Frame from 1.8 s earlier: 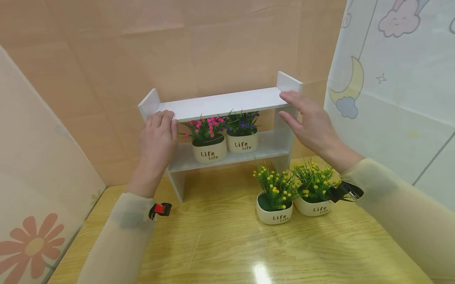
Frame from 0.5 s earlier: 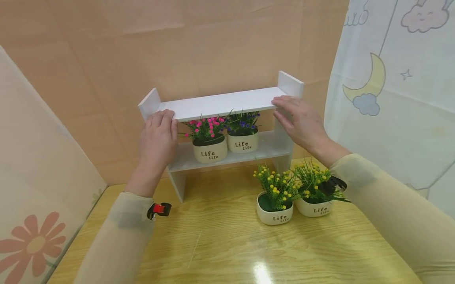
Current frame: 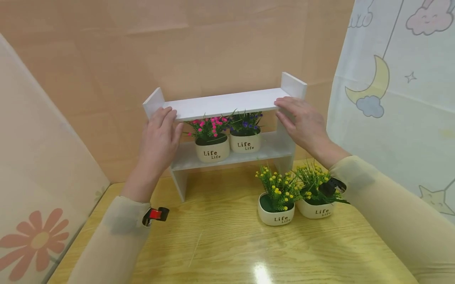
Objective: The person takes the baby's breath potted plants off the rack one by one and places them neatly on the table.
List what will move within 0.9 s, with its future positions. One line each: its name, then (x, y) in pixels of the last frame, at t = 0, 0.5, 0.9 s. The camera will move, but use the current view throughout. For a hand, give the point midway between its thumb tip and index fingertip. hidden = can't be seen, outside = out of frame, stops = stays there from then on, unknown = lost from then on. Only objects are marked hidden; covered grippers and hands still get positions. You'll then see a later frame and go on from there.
left hand: (180, 118) (184, 128) unknown

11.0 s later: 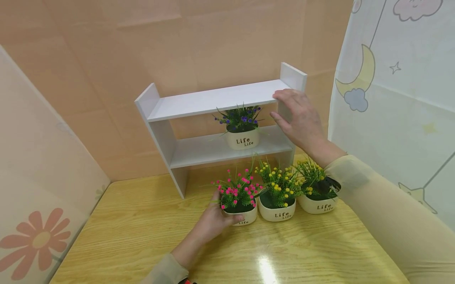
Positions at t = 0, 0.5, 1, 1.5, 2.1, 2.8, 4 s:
left hand: (237, 202) (226, 203) (207, 190) (202, 171) (215, 148) (227, 132) (240, 126)

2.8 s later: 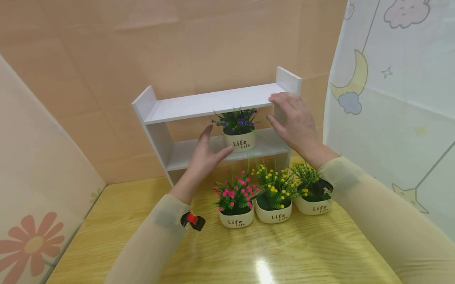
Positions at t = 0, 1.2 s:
left hand: (224, 135) (236, 128)

